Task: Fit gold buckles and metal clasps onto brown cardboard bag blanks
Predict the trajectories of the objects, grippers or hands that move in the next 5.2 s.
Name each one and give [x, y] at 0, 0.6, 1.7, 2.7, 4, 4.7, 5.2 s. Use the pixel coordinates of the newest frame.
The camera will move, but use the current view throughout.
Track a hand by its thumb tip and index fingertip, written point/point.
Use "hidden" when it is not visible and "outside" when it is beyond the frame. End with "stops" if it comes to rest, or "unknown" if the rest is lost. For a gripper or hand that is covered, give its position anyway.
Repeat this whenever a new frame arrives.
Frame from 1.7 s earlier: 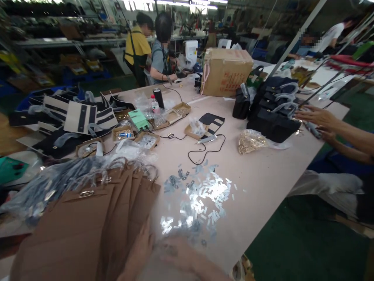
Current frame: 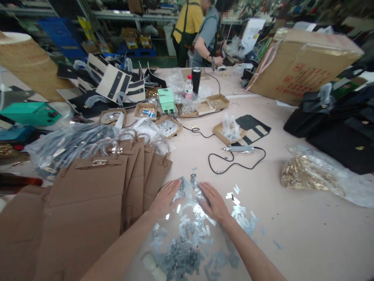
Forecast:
pile of small silver metal plates: [196, 226] [193, 227] [199, 235] [192, 242] [199, 244] [197, 246] [192, 252]
left hand: [180, 200]/[181, 181] [180, 197]/[177, 178] [185, 225]/[187, 202] [187, 237]/[191, 212] [188, 236]/[192, 211] [189, 221]/[188, 200] [177, 227]/[176, 206]
right hand: [203, 197]/[202, 182] [194, 182]/[194, 168] [220, 210]/[220, 195] [218, 241]/[221, 221] [239, 227]/[245, 211] [210, 208]/[210, 192] [204, 225]/[202, 206]

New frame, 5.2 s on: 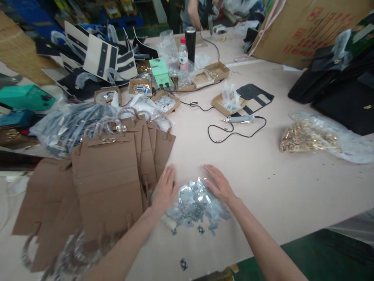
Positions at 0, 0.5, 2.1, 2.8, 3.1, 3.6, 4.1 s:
pile of small silver metal plates: [196, 203] [196, 209] [193, 213] stops
stack of brown bag blanks: [105, 187] [105, 187] [65, 195] [22, 207] outside [202, 133] [212, 148]
left hand: [181, 186]/[179, 170] [184, 207]/[185, 186] [54, 188]/[62, 168] [13, 186]/[32, 163] outside [178, 100]/[192, 79] [201, 123]/[193, 119]
right hand: [205, 183]/[203, 169] [203, 200]/[201, 184] [106, 185]/[128, 174] [95, 191]/[106, 179] [90, 210]/[109, 179] [230, 168]/[231, 153] unknown

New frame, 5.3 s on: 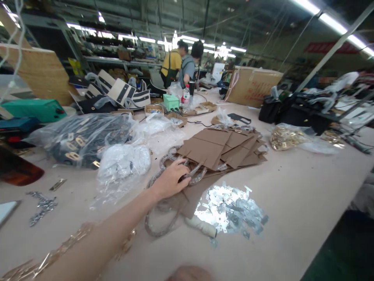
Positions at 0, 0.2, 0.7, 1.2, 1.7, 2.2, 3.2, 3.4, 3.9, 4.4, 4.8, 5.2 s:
stack of brown bag blanks: [213, 156] [218, 164] [230, 171] [225, 166] [211, 161] [222, 163] [219, 158] [219, 158] [216, 159] [219, 155] [215, 155] [216, 155]
left hand: [190, 178]/[191, 177] [195, 179]/[192, 181] [205, 165]/[203, 158] [196, 149]/[204, 137] [188, 145]/[190, 139] [210, 152]/[204, 148] unknown

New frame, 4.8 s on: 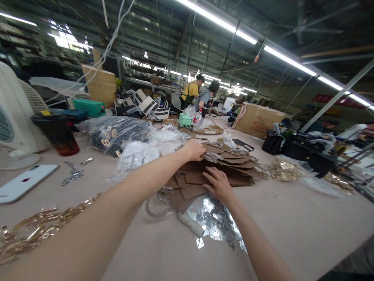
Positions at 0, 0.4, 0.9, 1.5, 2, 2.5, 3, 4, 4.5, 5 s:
left hand: [203, 159]/[202, 153] [202, 168]/[202, 157] [200, 161]/[201, 155] [205, 153]/[200, 148] [206, 158]/[200, 150] [204, 154]/[203, 150] [206, 160]/[203, 153] [208, 166]/[208, 156] [199, 164]/[205, 157] [203, 176]/[211, 157]
right hand: [204, 184]/[203, 174] [206, 169]/[207, 169] [212, 185]/[207, 179] [212, 182]/[209, 178] [212, 177]/[211, 173] [213, 177]/[212, 169] [216, 169]/[215, 168] [208, 169]/[207, 170] [209, 183]/[207, 174] [210, 171]/[212, 174]

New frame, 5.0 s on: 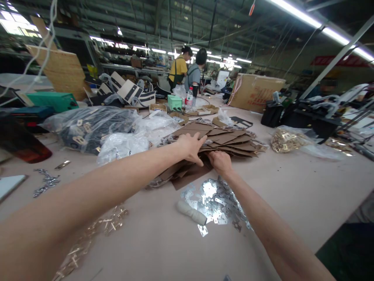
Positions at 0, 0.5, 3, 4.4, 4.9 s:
left hand: [199, 161]/[207, 139] [203, 173]/[204, 152] outside outside/[250, 267] outside/[254, 270]
right hand: [207, 154]/[210, 158] [213, 171]/[212, 167] unknown

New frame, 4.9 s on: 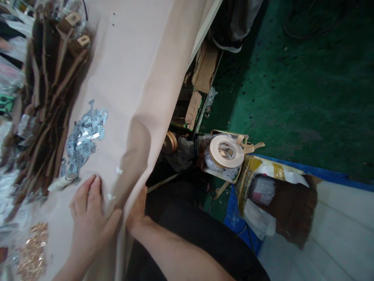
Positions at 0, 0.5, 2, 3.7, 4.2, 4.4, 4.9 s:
left hand: [118, 200]/[96, 177] [126, 198]/[102, 175] unknown

